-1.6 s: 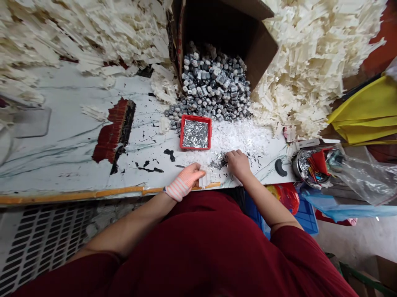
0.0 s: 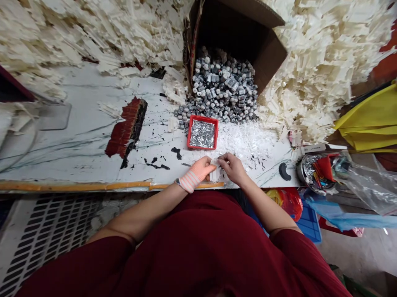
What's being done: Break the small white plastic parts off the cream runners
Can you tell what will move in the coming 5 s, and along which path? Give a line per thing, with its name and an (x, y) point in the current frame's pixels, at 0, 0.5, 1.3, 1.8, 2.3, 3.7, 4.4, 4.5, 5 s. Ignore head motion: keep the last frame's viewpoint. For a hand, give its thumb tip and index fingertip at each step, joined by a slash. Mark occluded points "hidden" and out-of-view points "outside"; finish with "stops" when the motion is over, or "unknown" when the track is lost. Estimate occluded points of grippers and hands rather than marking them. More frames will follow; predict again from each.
cream plastic housing piece: (214, 172) (210, 171) (209, 167) (207, 159) (210, 166) (212, 168) (212, 173) (212, 172) (210, 163)
small grey motor: hidden hidden (229, 120) (218, 139) (233, 156) (216, 158) hidden hidden hidden
left hand: (218, 167)/(212, 166) (213, 167)/(210, 165) (214, 162)/(210, 160) (209, 156)/(206, 153) (214, 160)/(213, 157) (215, 164)/(213, 161) (216, 170)/(214, 166) (216, 170)/(214, 165) (213, 156)/(211, 154)
right hand: (221, 159)/(220, 161) (214, 155)/(217, 156) (228, 124)/(228, 119) (218, 137)/(217, 135) (234, 155)/(232, 154) (217, 157)/(218, 159) (222, 155)/(223, 151) (241, 135)/(241, 134) (248, 131)/(247, 134)

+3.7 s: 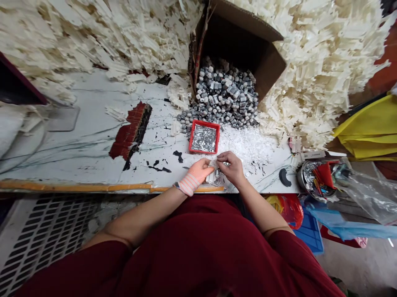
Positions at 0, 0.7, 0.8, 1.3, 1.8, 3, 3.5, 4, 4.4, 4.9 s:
cream plastic housing piece: (212, 172) (212, 176) (212, 176) (211, 167) (206, 169) (209, 167) (201, 161) (206, 166) (178, 171) hidden
cream plastic housing piece: (176, 128) (176, 128) (176, 128) (176, 128) (176, 128) (176, 128) (176, 128) (176, 128) (176, 128) (171, 137)
cream plastic cover piece: hidden hidden hidden (238, 149) (218, 178) (212, 165) (205, 163) (209, 168) (180, 173) hidden
left hand: (216, 167)/(214, 165) (216, 174)/(215, 169) (217, 173)/(214, 169) (214, 160)/(212, 158) (208, 164)/(207, 160) (215, 170)/(213, 161) (206, 161)/(202, 153) (204, 166)/(205, 157) (180, 185)/(184, 174) (179, 125)/(169, 115)
right hand: (218, 161)/(218, 163) (222, 159)/(223, 155) (241, 139)/(241, 139) (248, 136)/(247, 139) (215, 170)/(220, 170) (210, 163)/(214, 168) (203, 173)/(214, 172) (199, 177)/(205, 164) (193, 188)/(195, 170) (243, 163)/(244, 159)

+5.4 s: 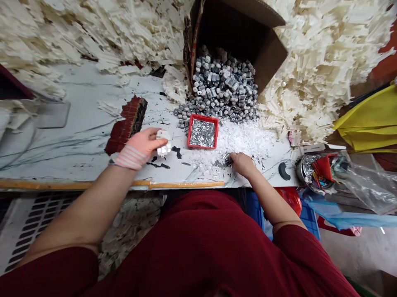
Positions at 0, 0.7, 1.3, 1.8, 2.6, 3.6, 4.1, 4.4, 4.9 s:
cream plastic housing piece: (164, 144) (210, 170) (206, 172) (207, 171) (209, 175) (207, 173) stops
left hand: (168, 139)/(165, 131) (213, 165)/(210, 164) (211, 166)/(208, 165) (212, 165)/(208, 164) (212, 171)/(207, 169) (211, 169)/(205, 167) (213, 167)/(207, 165) stops
right hand: (235, 163)/(230, 159) (216, 159)/(216, 160) (220, 163)/(219, 162) (222, 159)/(220, 158) (215, 166)/(215, 169) (214, 164)/(214, 166) (217, 161)/(216, 165) (215, 163)/(214, 166) (220, 163)/(221, 163)

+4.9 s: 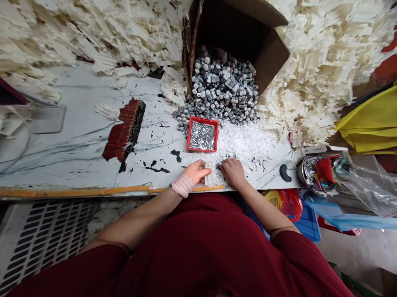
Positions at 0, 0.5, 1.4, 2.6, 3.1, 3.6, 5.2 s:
cream plastic housing piece: (208, 176) (208, 177) (213, 178) (213, 175) (210, 178) (208, 163) (209, 171)
small grey motor: hidden hidden hidden hidden (236, 127) (221, 140) hidden
left hand: (213, 170)/(207, 168) (213, 172)/(208, 169) (217, 172)/(211, 171) (216, 172)/(217, 166) (213, 173)/(210, 167) (210, 159)/(206, 156) (214, 163)/(212, 160)
right hand: (221, 166)/(222, 166) (221, 164)/(221, 166) (215, 166)/(216, 168) (216, 166)/(217, 162) (234, 127)/(234, 129) (218, 142)/(219, 138) (233, 163)/(233, 158)

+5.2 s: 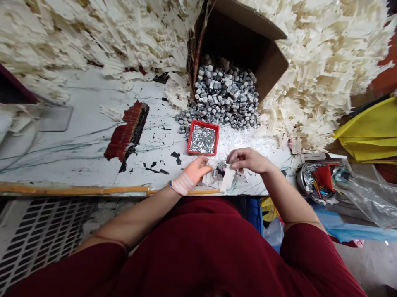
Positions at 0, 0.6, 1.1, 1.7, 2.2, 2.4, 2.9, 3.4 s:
cream plastic housing piece: (208, 174) (210, 175) (211, 170) (203, 163) (202, 169) (193, 166) (187, 168) (143, 178)
cream plastic cover piece: (228, 179) (214, 172) (213, 169) (205, 165) (204, 170) (195, 169) (188, 169) (146, 179)
left hand: (213, 167)/(211, 163) (214, 172)/(212, 171) (216, 174)/(215, 164) (202, 160)/(203, 155) (193, 161)/(200, 155) (187, 154)/(197, 154) (177, 155)/(187, 154) (136, 173)/(149, 166)
right hand: (232, 167)/(231, 162) (212, 167)/(216, 165) (213, 165)/(219, 172) (200, 177)/(210, 180) (190, 181)/(200, 166) (184, 174)/(192, 165) (180, 172)/(183, 160) (158, 186)/(148, 175)

